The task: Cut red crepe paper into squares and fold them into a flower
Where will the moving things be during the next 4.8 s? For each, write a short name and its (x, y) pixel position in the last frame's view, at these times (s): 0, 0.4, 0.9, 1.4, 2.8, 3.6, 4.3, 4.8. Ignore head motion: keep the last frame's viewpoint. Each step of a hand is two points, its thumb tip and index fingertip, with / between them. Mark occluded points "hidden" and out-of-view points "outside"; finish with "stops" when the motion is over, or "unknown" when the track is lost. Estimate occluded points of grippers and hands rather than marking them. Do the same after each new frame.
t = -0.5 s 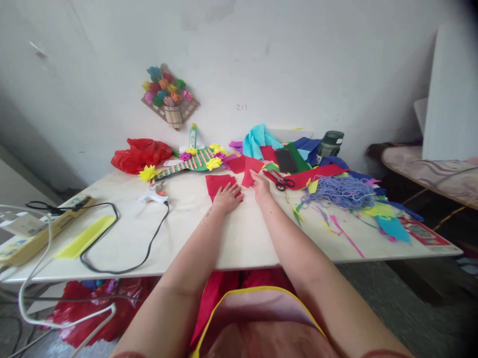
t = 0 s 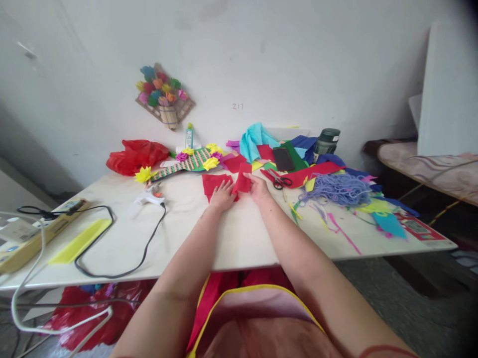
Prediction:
red crepe paper square: (243, 181) (236, 181) (234, 185) (235, 186) (235, 189) (235, 199) stops
left hand: (236, 192)/(235, 183) (216, 172)/(225, 175) (229, 183)/(228, 180) (227, 182)/(225, 180) (223, 177)/(222, 181) (232, 186)/(229, 184) (229, 186)/(231, 180) (230, 186)/(229, 180)
right hand: (247, 174)/(246, 173) (247, 174)/(244, 176) (241, 179)/(242, 173) (243, 178)/(246, 175) (243, 180)/(245, 177) (238, 188)/(237, 185) (242, 186)/(239, 181) (241, 186)/(239, 180)

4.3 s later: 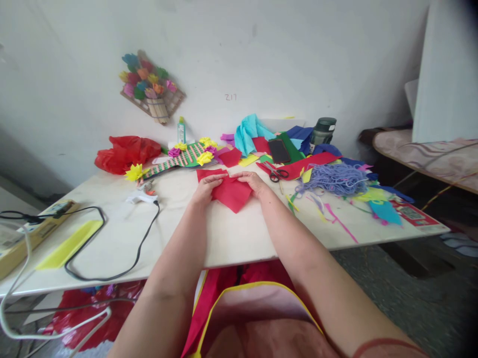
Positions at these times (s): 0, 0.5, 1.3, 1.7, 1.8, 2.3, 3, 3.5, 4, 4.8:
left hand: (224, 181)/(226, 175) (224, 181)/(223, 175) (226, 182)/(223, 180) (225, 182)/(224, 177) (224, 182)/(224, 177) (223, 183)/(225, 178) (225, 183)/(226, 180) (228, 183)/(227, 174) (227, 181)/(224, 185) (228, 181)/(226, 183)
right hand: (238, 181)/(234, 176) (236, 180)/(234, 174) (233, 181)/(232, 177) (236, 180)/(232, 175) (237, 181)/(232, 175) (240, 181)/(236, 177) (234, 179)/(236, 177) (233, 181)/(234, 178) (237, 169)/(232, 175) (234, 176)/(236, 177)

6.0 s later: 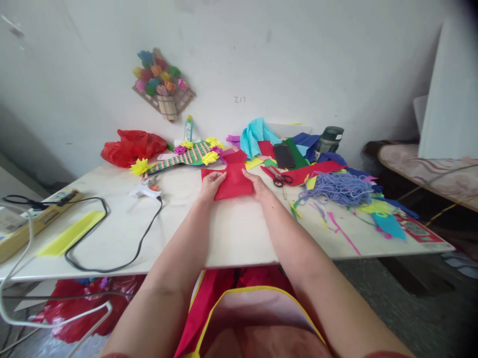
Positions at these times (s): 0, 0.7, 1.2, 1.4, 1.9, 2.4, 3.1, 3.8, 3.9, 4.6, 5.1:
red crepe paper square: (235, 182) (234, 184) (235, 184) (234, 185) (233, 189) (233, 188) (234, 192) stops
left hand: (228, 174)/(224, 178) (227, 174)/(224, 185) (228, 176)/(221, 188) (229, 175)/(225, 185) stops
right hand: (243, 170)/(238, 173) (235, 181)/(238, 177) (236, 181)/(238, 177) (235, 185)/(236, 180) (237, 178)/(235, 179) (236, 179)/(237, 181) (236, 180)/(234, 176) (237, 184)/(232, 181) (237, 184)/(232, 182) (233, 183)/(231, 182) (233, 185)/(230, 182)

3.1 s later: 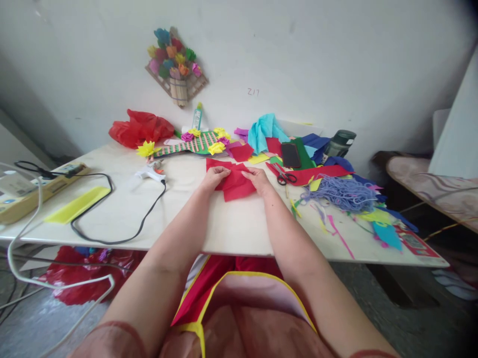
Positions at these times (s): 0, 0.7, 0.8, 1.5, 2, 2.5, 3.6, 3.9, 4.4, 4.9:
right hand: (241, 173)/(239, 169) (241, 176)/(236, 173) (241, 177)/(236, 174) (237, 176)/(236, 174) (236, 178)/(234, 174) (235, 177)/(239, 180) (237, 175)/(239, 179) (237, 176)/(239, 179) (237, 175)/(240, 180) (239, 172)/(241, 176)

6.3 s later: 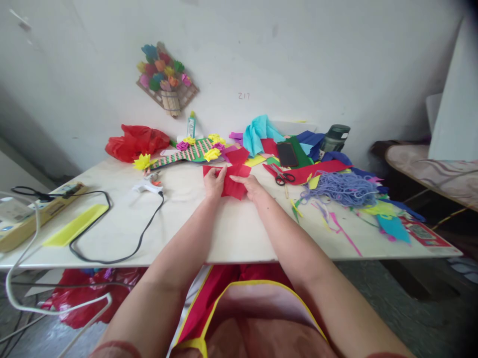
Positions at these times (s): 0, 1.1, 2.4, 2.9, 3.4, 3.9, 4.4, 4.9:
right hand: (230, 177)/(232, 172) (233, 176)/(233, 176) (236, 174)/(233, 168) (237, 178)/(231, 174) (236, 175)/(231, 175) (234, 176)/(230, 176) (235, 171)/(233, 176) (234, 174)/(239, 181)

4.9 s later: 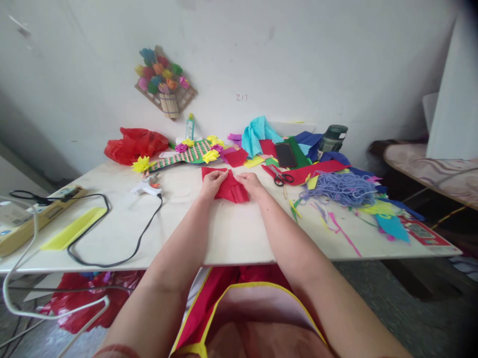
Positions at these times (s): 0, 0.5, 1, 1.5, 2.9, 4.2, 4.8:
left hand: (228, 173)/(226, 177) (232, 176)/(227, 180) (231, 176)/(226, 180) (228, 173)/(222, 176) (231, 173)/(228, 179) (214, 165)/(214, 172) (218, 167)/(216, 170)
right hand: (232, 175)/(238, 182) (232, 177)/(238, 183) (232, 179)/(236, 185) (233, 177)/(241, 184) (236, 176)/(241, 182) (243, 164)/(239, 176) (231, 175)/(234, 178)

